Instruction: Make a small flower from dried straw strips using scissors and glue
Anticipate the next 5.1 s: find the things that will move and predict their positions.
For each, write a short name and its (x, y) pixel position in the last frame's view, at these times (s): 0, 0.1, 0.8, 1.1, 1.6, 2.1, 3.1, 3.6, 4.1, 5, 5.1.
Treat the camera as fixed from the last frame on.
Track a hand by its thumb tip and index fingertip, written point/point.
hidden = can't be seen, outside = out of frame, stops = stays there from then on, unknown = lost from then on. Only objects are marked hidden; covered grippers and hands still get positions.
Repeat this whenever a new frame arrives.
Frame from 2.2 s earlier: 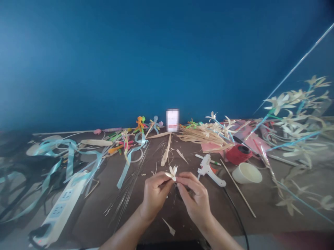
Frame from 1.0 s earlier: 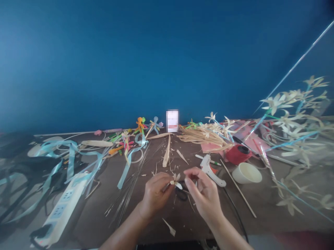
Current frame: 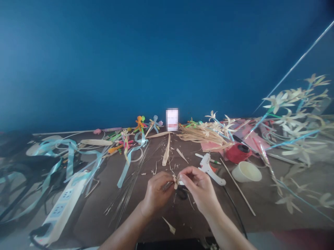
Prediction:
small straw flower: (176, 181) (176, 181) (176, 182) (176, 181) (176, 181) (176, 183) (175, 179) (162, 167) (156, 164) (161, 171) (162, 171)
left hand: (175, 183)/(176, 182) (175, 183)/(176, 183) (174, 184)/(176, 183) (175, 183)/(176, 183) (176, 184)/(175, 184) (175, 184)/(175, 184) (174, 181)/(173, 182) (169, 172)/(168, 171) (161, 170)/(160, 172) (167, 179)/(166, 176) (168, 180)/(167, 177)
right hand: (182, 175)/(180, 177) (181, 174)/(180, 176) (180, 176)/(177, 173) (180, 177)/(178, 174) (180, 176)/(177, 177) (180, 177)/(178, 180) (180, 174)/(176, 172) (181, 180)/(179, 180) (182, 189)/(180, 192) (169, 178)/(168, 183) (169, 178)/(169, 183)

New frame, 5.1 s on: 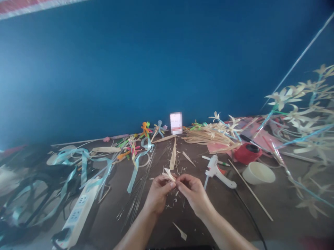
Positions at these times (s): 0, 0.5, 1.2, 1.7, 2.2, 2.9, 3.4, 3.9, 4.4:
small straw flower: (169, 175) (173, 178) (185, 190) (185, 192) (186, 195) (185, 196) (185, 196) (186, 192) (182, 182)
left hand: (175, 183)/(174, 181) (178, 185)/(178, 185) (182, 190)/(185, 190) (184, 195)/(185, 195) (186, 197)/(187, 198) (186, 199)/(188, 199) (186, 198)/(188, 198) (186, 193)/(188, 195) (182, 184)/(184, 184)
right hand: (176, 182)/(177, 187) (179, 184)/(179, 187) (189, 186)/(190, 190) (189, 183)/(190, 189) (187, 184)/(191, 191) (184, 189)/(185, 195) (183, 191)/(185, 195) (181, 181)/(186, 188) (182, 176)/(183, 180)

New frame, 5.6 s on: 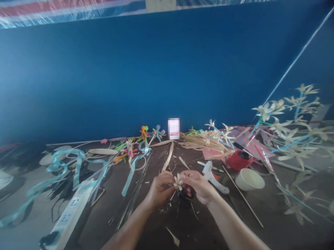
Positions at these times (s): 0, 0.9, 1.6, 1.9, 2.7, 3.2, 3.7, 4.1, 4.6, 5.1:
small straw flower: (178, 183) (174, 175) stops
left hand: (180, 188)/(180, 190) (170, 178)/(173, 178) (174, 180)/(173, 185) (173, 178)/(172, 185) (174, 180)/(176, 180) (174, 180)/(176, 182) (173, 181)/(175, 182) (174, 180)/(175, 185) (175, 180)/(177, 185) (175, 179)/(177, 182)
right hand: (180, 175)/(181, 184) (177, 178)/(172, 188) (174, 180)/(169, 187) (177, 178)/(172, 189) (178, 179)/(177, 182) stops

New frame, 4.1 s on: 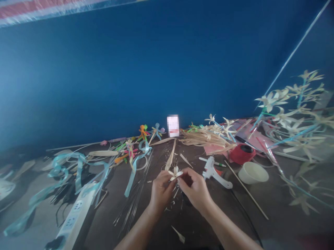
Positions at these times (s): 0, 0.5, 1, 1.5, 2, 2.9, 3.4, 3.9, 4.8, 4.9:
small straw flower: (175, 174) (175, 173) (175, 173) (177, 176) (175, 175) (176, 181) (177, 180) (170, 172) stops
white hot glue gun: (211, 170) (211, 170) (211, 170) (211, 170) (211, 170) (211, 170) (211, 170) (211, 169) (201, 190) (201, 190)
left hand: (176, 179)/(177, 184) (177, 179)/(179, 184) (177, 178)/(179, 181) (177, 179)/(178, 185) (176, 180)/(177, 184) (177, 183)/(177, 187) (179, 183)/(179, 186) (174, 179)/(173, 181) stops
right hand: (180, 179)/(179, 180) (180, 177)/(180, 178) (181, 178)/(181, 180) (181, 179)/(180, 182) (180, 180)/(178, 181) (180, 184)/(179, 185) (188, 186)/(186, 184) (217, 177)/(218, 170) (206, 205)/(198, 197) (206, 204)/(198, 200)

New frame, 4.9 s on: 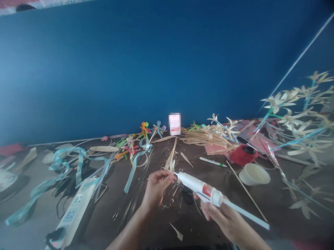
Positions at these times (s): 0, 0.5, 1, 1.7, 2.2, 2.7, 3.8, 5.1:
small straw flower: (171, 169) (172, 169) (173, 169) (174, 170) (174, 170) (173, 170) (173, 169) (177, 173)
white hot glue gun: (201, 190) (201, 190) (201, 191) (202, 194) (202, 194) (201, 194) (210, 190) (213, 170)
left hand: (174, 176)/(173, 177) (175, 177)/(175, 178) (175, 177)/(174, 179) (176, 178)/(175, 180) (176, 179)/(175, 180) (176, 179)/(175, 180) (174, 177)/(173, 178) (179, 182)/(178, 182)
right hand: (206, 204)/(197, 199) (207, 206)/(201, 199) (208, 209)/(203, 187) (209, 212)/(205, 187) (210, 213)/(205, 188) (208, 213)/(202, 189) (213, 205)/(209, 185) (183, 177)/(181, 179)

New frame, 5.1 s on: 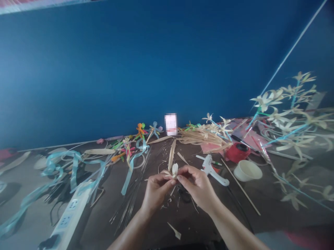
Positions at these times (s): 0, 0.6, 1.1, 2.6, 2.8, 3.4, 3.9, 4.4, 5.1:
small straw flower: (173, 173) (176, 180) (178, 183) (180, 182) (180, 182) (180, 182) (179, 182) (171, 175) (172, 172)
left hand: (175, 181)/(174, 181) (179, 185)/(180, 189) (178, 185)/(182, 188) (178, 184)/(181, 188) (179, 185)/(181, 188) (179, 183)/(181, 185) (178, 184)/(180, 186) (176, 181)/(176, 182) (174, 182)/(175, 178)
right hand: (179, 176)/(177, 178) (181, 182)/(182, 184) (184, 187)/(182, 187) (186, 187)/(183, 187) (186, 187)/(182, 187) (184, 187)/(181, 186) (184, 189)/(180, 187) (182, 186)/(179, 182) (177, 178)/(178, 184)

